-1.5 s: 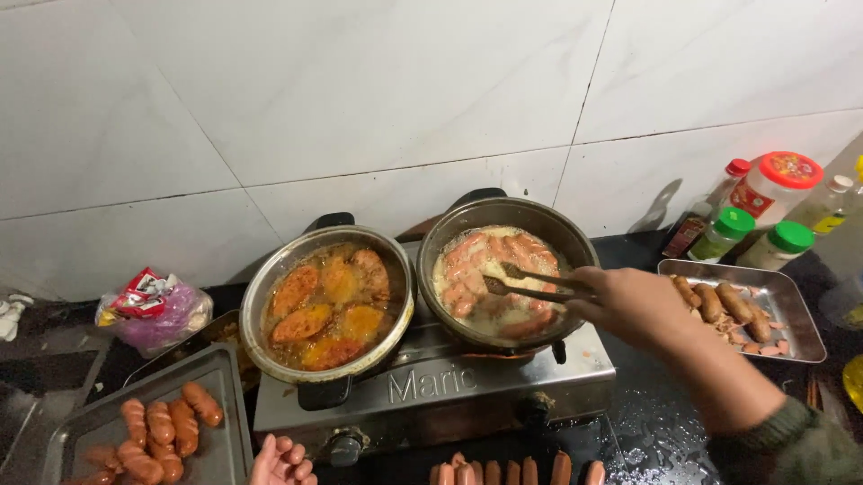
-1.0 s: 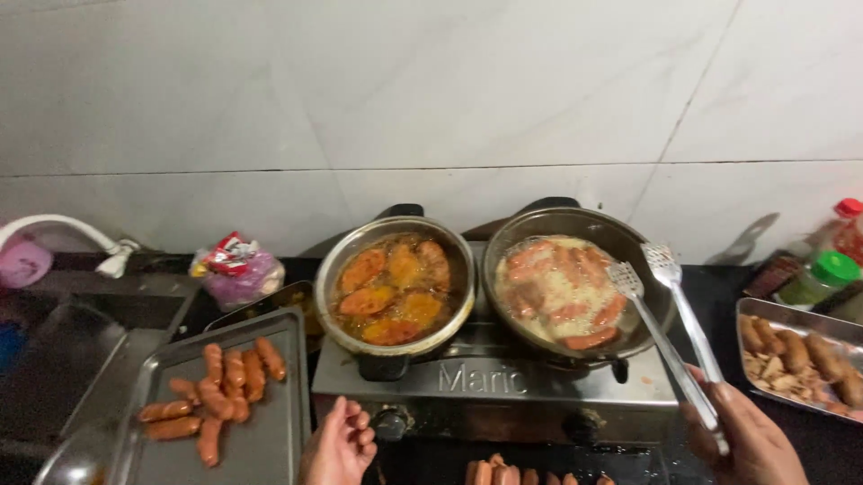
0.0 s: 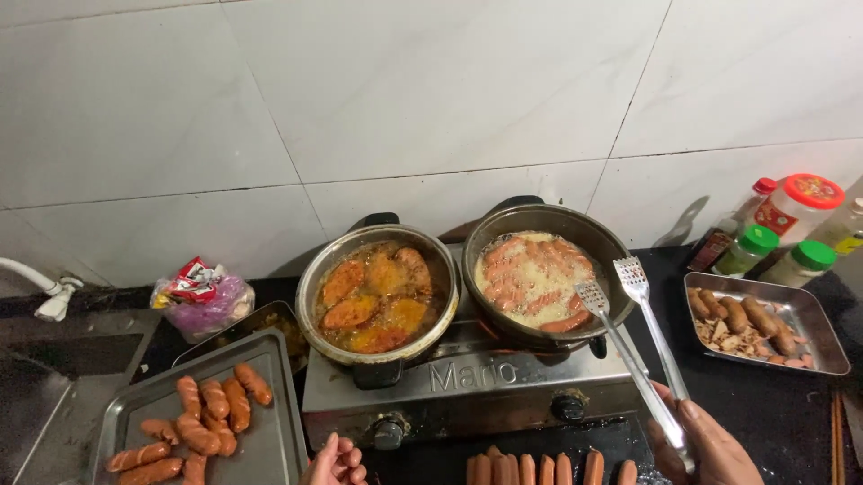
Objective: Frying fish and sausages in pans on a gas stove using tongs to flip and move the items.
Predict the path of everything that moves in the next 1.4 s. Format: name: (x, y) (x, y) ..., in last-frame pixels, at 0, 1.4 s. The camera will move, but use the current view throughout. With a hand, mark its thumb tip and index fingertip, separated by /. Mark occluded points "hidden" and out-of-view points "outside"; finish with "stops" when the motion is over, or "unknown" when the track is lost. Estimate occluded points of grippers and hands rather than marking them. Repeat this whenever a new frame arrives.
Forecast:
metal tongs: (645, 358) (620, 345)
right hand: (683, 397)/(655, 384) (661, 386)/(631, 371)

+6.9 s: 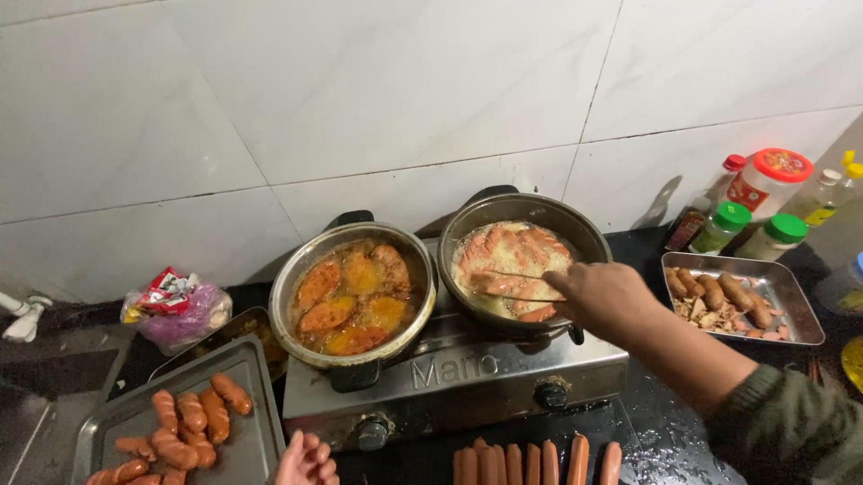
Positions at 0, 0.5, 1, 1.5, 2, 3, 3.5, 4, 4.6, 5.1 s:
metal tongs: (529, 287) (534, 276) (540, 294) (525, 247) (501, 248) (530, 246) (534, 249) (564, 244) (594, 260) (598, 248)
pink scored sausage: (502, 284) (480, 271) hidden hidden hidden hidden hidden hidden hidden hidden
left hand: (301, 427)/(313, 446) (309, 406)/(327, 416) (302, 420)/(322, 427) (170, 387)/(211, 381) (116, 439)/(178, 426) (112, 446)/(172, 424) unknown
right hand: (555, 310)/(552, 280) (553, 287)/(551, 277) (562, 304)/(561, 291) (539, 260)/(547, 248) (518, 258)/(527, 252) (549, 252)/(551, 261) (541, 257)/(552, 253) (574, 250)/(583, 256) (599, 258)/(636, 269) (566, 253)/(639, 274)

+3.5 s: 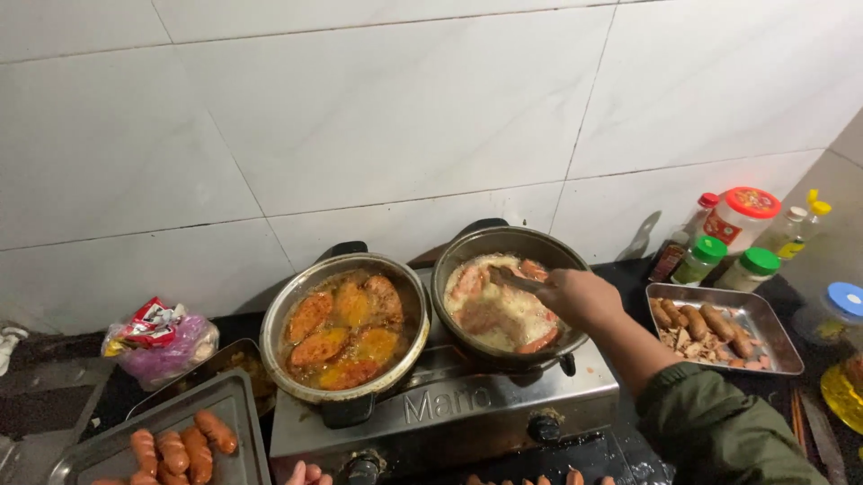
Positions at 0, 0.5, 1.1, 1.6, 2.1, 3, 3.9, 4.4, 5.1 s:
metal tongs: (526, 284) (554, 279) (584, 296) (588, 285) (550, 293) (564, 298) (529, 286) (522, 284) (502, 281)
right hand: (533, 293)/(543, 288) (564, 286)/(573, 292) (588, 294)/(624, 305) (558, 290)/(628, 311) (569, 301)/(576, 293) (584, 307)/(599, 301) (545, 288)/(556, 292) (533, 285)/(543, 285) (486, 286)/(537, 282)

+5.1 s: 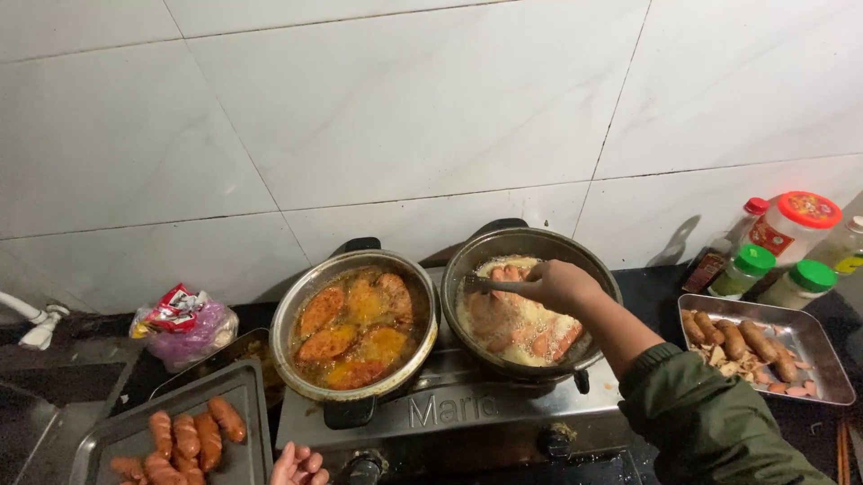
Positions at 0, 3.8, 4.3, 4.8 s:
metal tongs: (510, 286) (526, 298) stops
right hand: (492, 289)/(546, 288) (538, 315)/(550, 305) (547, 320)/(559, 311) (550, 313)/(556, 313)

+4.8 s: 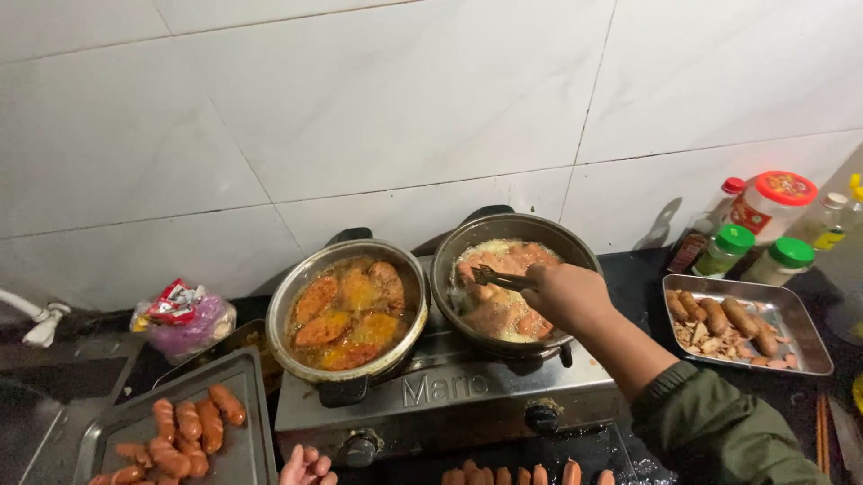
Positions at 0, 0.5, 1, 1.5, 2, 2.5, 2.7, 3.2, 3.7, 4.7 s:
metal tongs: (510, 280) (530, 286) (630, 288) (547, 296) (522, 291) (515, 280) (503, 296) (487, 301) (487, 296) (550, 268)
right hand: (528, 290)/(536, 290) (561, 313)/(566, 301) (666, 324)/(619, 320) (594, 340)/(587, 308) (545, 306)/(550, 294) (533, 295)/(548, 297) (520, 308)/(532, 306) (504, 315)/(518, 311) (507, 309)/(518, 306) (563, 282)/(580, 284)

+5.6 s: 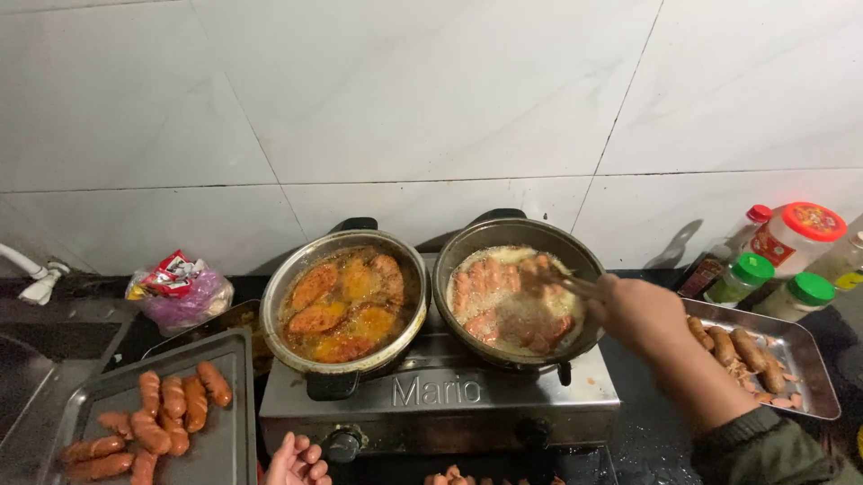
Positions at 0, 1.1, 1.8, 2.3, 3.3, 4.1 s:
metal tongs: (572, 283) (542, 244) (538, 278) (526, 278) (525, 303) (540, 310)
pink scored sausage: (542, 272) (506, 244) (509, 252) (500, 260) hidden hidden
right hand: (587, 300)/(604, 299) (555, 251)/(562, 251) (557, 278)/(572, 283) (546, 288)/(564, 283) (548, 308)/(560, 305) (566, 320)/(568, 303)

